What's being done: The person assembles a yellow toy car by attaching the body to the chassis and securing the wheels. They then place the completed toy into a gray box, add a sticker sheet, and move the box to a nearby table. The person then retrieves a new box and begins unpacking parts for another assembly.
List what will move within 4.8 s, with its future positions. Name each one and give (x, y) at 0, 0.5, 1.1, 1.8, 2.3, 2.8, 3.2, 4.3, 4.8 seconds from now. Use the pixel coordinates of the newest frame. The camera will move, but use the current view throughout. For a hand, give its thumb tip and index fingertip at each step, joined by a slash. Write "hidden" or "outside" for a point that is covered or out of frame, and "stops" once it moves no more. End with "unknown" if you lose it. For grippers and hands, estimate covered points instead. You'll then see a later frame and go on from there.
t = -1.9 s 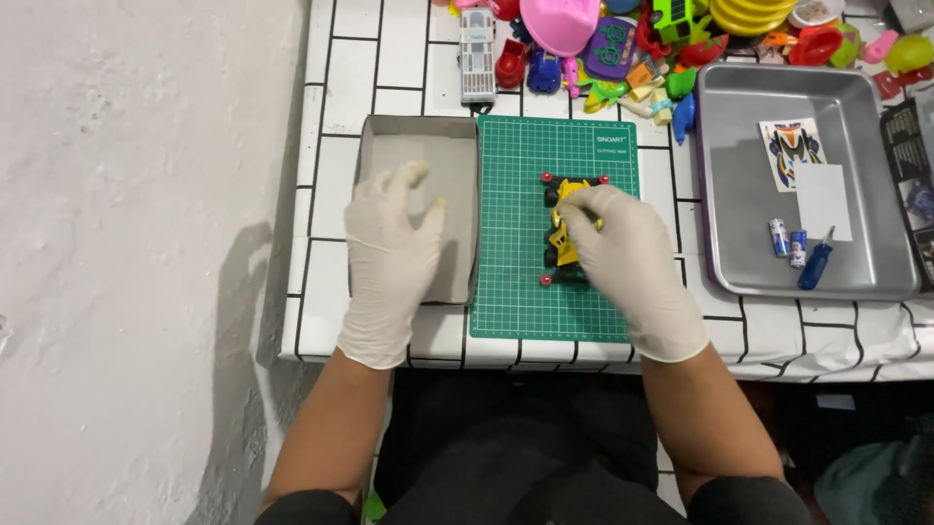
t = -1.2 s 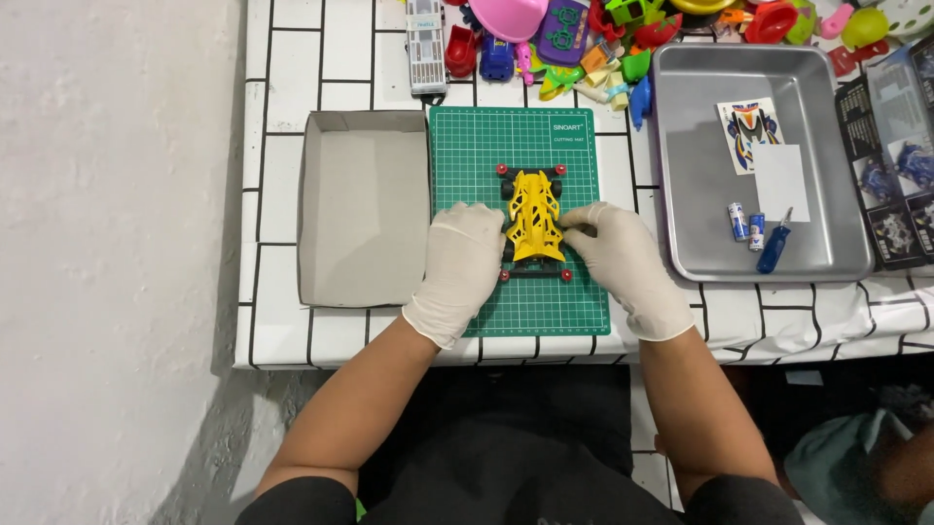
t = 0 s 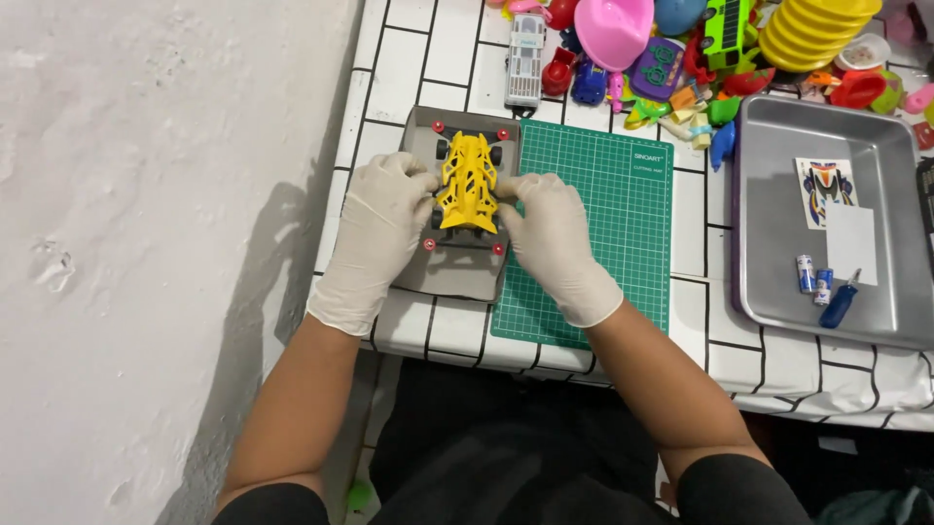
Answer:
yellow toy car: (468, 185) (445, 192) (444, 199) stops
red and black sticker sheet with white back: (851, 245) (851, 245) (851, 245) (851, 245) (851, 245) (847, 237) (845, 234) (890, 195) (696, 225)
left hand: (430, 199)/(433, 194) (413, 201)/(415, 192) (411, 211)/(416, 205) (544, 182)/(543, 147) (800, 260)/(808, 229) (791, 253)/(806, 238) (781, 259)/(797, 241) (862, 186)/(854, 146) (714, 220)/(729, 199)
right hand: (505, 209)/(498, 198) (479, 215)/(478, 204) (476, 219)/(474, 210) (613, 191)/(614, 164) (854, 241)/(880, 163) (839, 244)/(856, 194) (842, 241)/(854, 197) (871, 211)/outside (741, 214)/(739, 190)

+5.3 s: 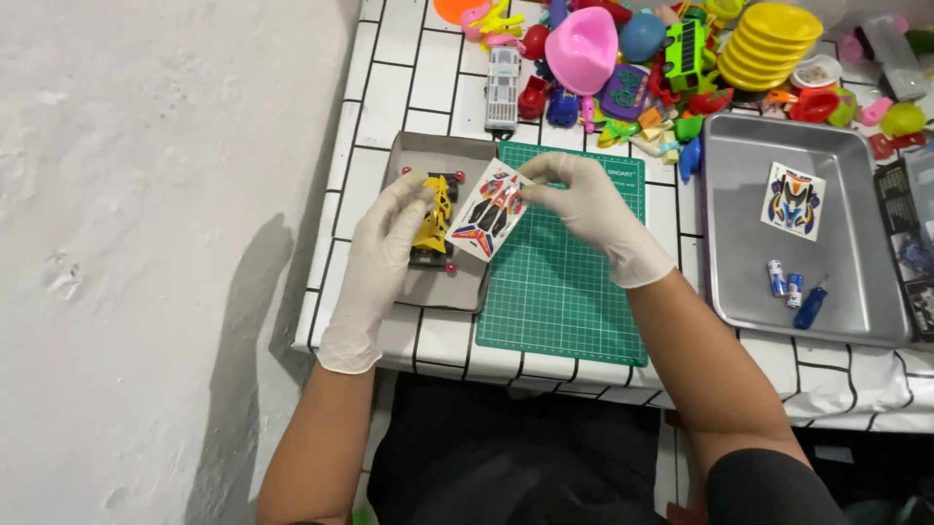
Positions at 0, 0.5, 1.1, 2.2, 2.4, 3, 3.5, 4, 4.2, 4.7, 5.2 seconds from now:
yellow toy car: (432, 219) (432, 219) (432, 219) (432, 219) (434, 189) (628, 131) (869, 232) outside outside outside hidden
gray cardboard box: (436, 222) (436, 222) (435, 218) (436, 216) (450, 184) (659, 114) (921, 222) outside outside outside hidden
red and black sticker sheet with white back: (489, 210) (466, 230) (464, 228) (464, 228) (480, 200) (701, 146) outside outside outside hidden hidden
left hand: (423, 202)/(423, 173) (414, 233)/(404, 197) (387, 247)/(370, 223) (373, 230)/(372, 245) (383, 203)/(379, 216) (621, 12)/(583, 43) outside/(911, 73) outside outside unknown
right hand: (515, 198)/(511, 176) (482, 203)/(477, 185) (498, 269)/(500, 281) (481, 244)/(497, 267) (504, 217)/(525, 243) (711, 202)/(736, 245) outside outside outside outside unknown

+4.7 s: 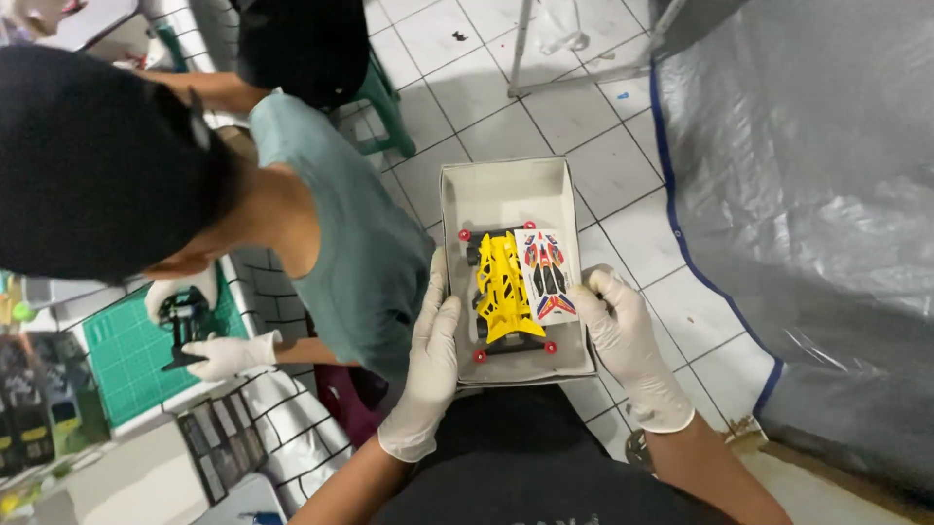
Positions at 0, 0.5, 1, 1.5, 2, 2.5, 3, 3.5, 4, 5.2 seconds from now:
yellow toy car: (504, 289) (548, 158) outside outside outside outside outside outside outside outside
gray cardboard box: (515, 271) (564, 145) (567, 15) outside outside outside outside outside outside outside
red and black sticker sheet with white back: (546, 276) (590, 152) (589, 3) outside outside outside outside outside outside outside
left hand: (455, 287)/(437, 248) (513, 141)/(498, 115) outside outside outside outside outside outside outside outside
right hand: (572, 291)/(585, 312) (611, 160)/(620, 185) (614, 42)/(621, 61) outside outside outside outside outside outside outside

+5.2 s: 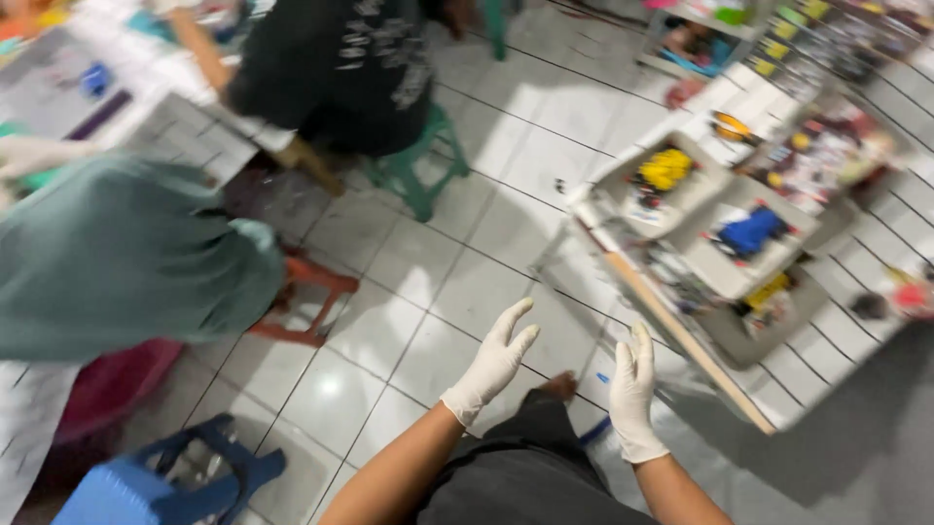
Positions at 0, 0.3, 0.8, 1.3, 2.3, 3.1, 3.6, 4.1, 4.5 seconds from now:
left hand: (535, 329)/(530, 302) (316, 397)/(314, 366) outside/(60, 507) outside outside outside outside outside outside
right hand: (625, 345)/(640, 325) (416, 377)/(425, 337) (182, 470)/(181, 425) (25, 468)/(30, 430) outside outside outside outside outside

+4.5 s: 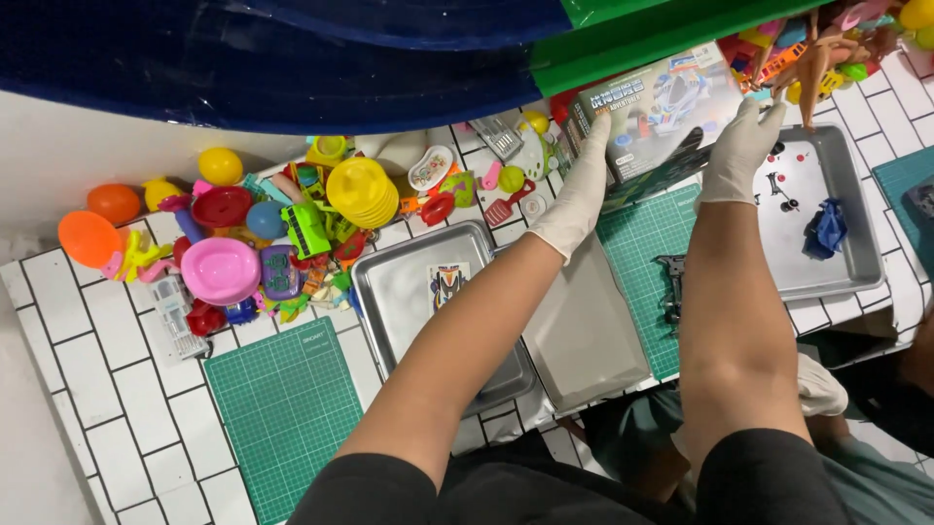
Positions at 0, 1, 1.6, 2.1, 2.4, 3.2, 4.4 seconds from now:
printed car kit box lid: (664, 111) (538, 217) (290, 403) (165, 473) (163, 474) (176, 457) (82, 479)
gray cardboard kit box base: hidden (536, 245) (273, 425) (151, 484) (151, 490) (165, 495) (184, 465)
left hand: (601, 111)/(612, 116) (452, 289)/(373, 202) (202, 496)/(206, 498) outside outside outside/(116, 499) outside
right hand: (756, 101)/(774, 91) (640, 249)/(695, 216) (329, 355)/(339, 322) (199, 439)/(184, 385) (185, 443)/(159, 403) (199, 486)/(209, 431) (220, 455)/(229, 452)

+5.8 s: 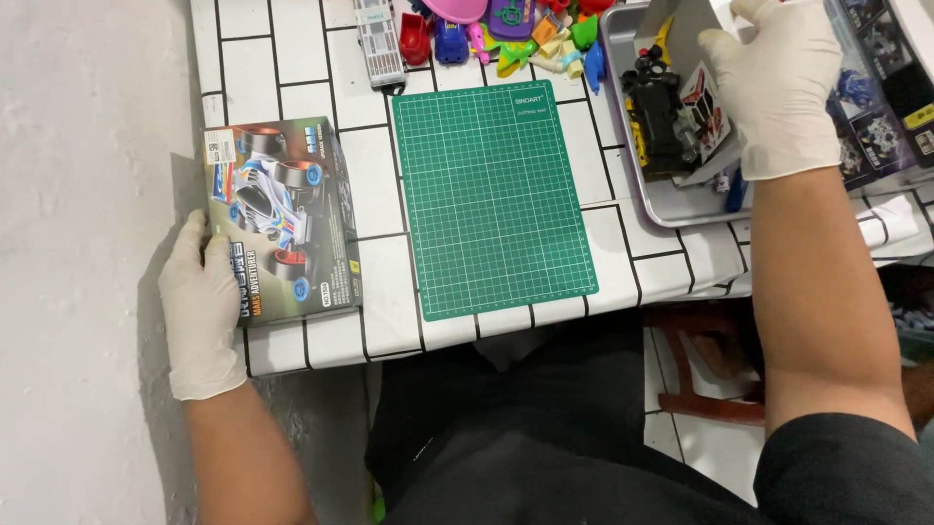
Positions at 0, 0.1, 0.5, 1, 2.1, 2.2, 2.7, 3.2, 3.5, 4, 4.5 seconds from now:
printed car kit box lid: (279, 219) (279, 220) (282, 223) (288, 222) (254, 192) (325, 190) (303, 233) (293, 255) (285, 250) (282, 232) (349, 277)
gray cardboard kit box base: (698, 80) (699, 77) (697, 53) hidden (498, 170) (485, 174) (371, 182) (356, 197) (360, 205) (356, 187) (348, 179)
left hand: (215, 238)/(198, 214) (216, 239)/(199, 215) (255, 260)/(216, 227) (345, 329)/(264, 249) (257, 262)/(225, 222) (264, 260)/(253, 221) (289, 262)/(283, 236) (274, 245)/(292, 227) (260, 230)/(287, 218) (247, 218)/(279, 206) (304, 278)/(286, 227)
right hand: (707, 34)/(733, 9) (697, 38)/(719, 14) (686, 51)/(727, 36) unknown

